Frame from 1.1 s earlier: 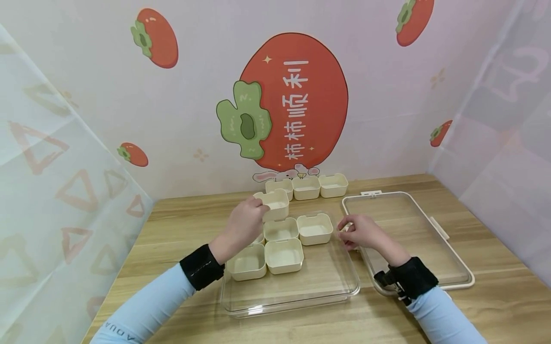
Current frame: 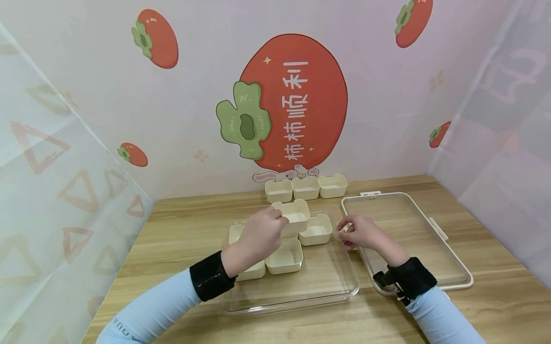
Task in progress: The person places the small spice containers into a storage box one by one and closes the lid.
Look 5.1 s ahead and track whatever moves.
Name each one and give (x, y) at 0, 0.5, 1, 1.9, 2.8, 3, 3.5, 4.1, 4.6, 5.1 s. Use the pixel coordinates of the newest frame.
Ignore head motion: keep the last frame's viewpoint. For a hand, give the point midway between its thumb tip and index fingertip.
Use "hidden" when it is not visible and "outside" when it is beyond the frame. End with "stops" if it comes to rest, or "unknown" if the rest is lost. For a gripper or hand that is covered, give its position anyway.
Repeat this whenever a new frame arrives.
small cream spice container: (293, 217) (304, 225) (315, 233) (323, 239) (322, 248) stops
left hand: (273, 226) (283, 235) (293, 244) (303, 251) (304, 259) (304, 261) (306, 264) stops

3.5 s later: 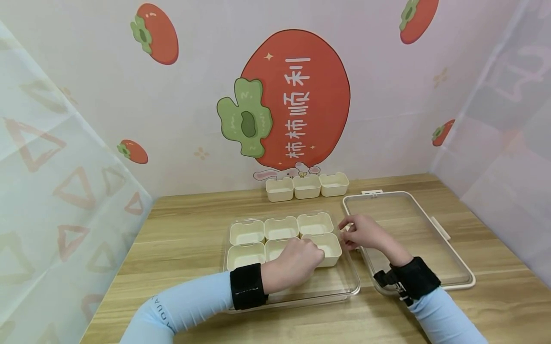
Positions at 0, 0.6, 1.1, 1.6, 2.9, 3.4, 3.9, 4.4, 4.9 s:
left hand: (306, 263) (308, 264) (309, 264) (310, 264) (305, 226) (297, 198) (288, 183) (277, 181) (275, 187)

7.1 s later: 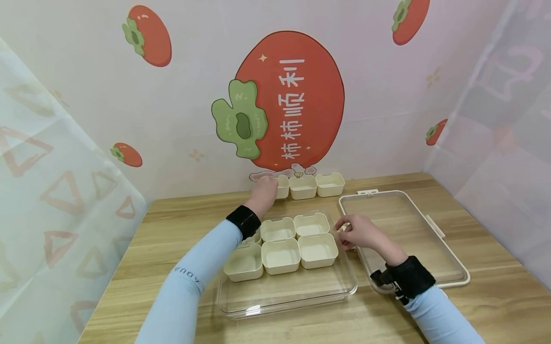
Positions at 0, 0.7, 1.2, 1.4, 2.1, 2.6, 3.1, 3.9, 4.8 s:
small cream spice container: (281, 186) (278, 183) (279, 185) (280, 187) (280, 194) (280, 203) (276, 214) (269, 230) (260, 253)
left hand: (268, 188) (267, 188) (268, 193) (269, 197) (268, 204) (266, 213) (261, 226) (252, 244) (239, 274)

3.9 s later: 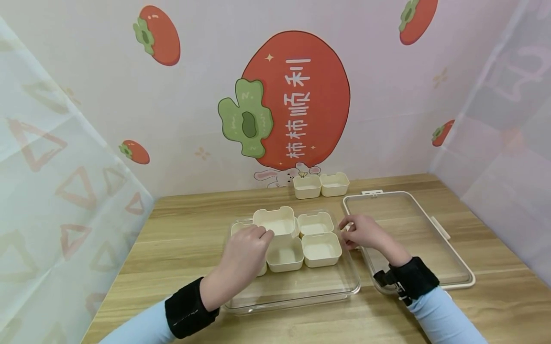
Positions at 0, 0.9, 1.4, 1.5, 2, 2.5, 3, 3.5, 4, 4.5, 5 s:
small cream spice container: (275, 224) (267, 247) (263, 260) (262, 262) (260, 271) (257, 279) (256, 283) (253, 285) (250, 286) stops
left hand: (256, 242) (243, 271) (241, 287) (240, 290) (237, 298) (233, 306) (234, 309) (232, 311) (229, 310) stops

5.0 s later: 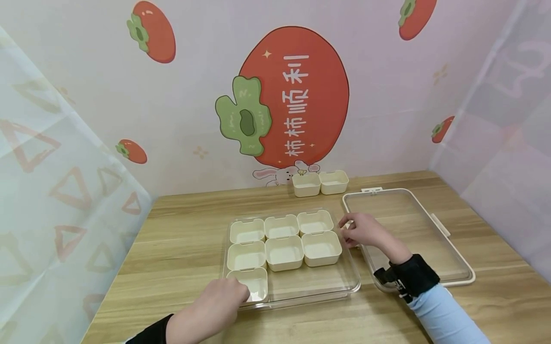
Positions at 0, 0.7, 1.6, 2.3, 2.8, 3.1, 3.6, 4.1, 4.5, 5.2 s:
left hand: (226, 307) (228, 303) (256, 240) (276, 197) (286, 187) (290, 182) (295, 181) (298, 183) stops

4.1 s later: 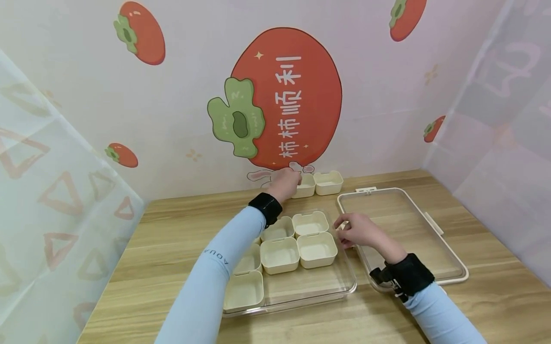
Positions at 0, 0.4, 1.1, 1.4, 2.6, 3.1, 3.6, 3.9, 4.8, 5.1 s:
small cream spice container: (304, 185) (304, 185) (304, 185) (304, 185) (296, 179) (296, 181) (299, 186) (301, 191) (301, 203) (301, 208)
left hand: (293, 184) (292, 187) (291, 187) (291, 184) (282, 180) (281, 185) (283, 193) (284, 198) (282, 212) (281, 219)

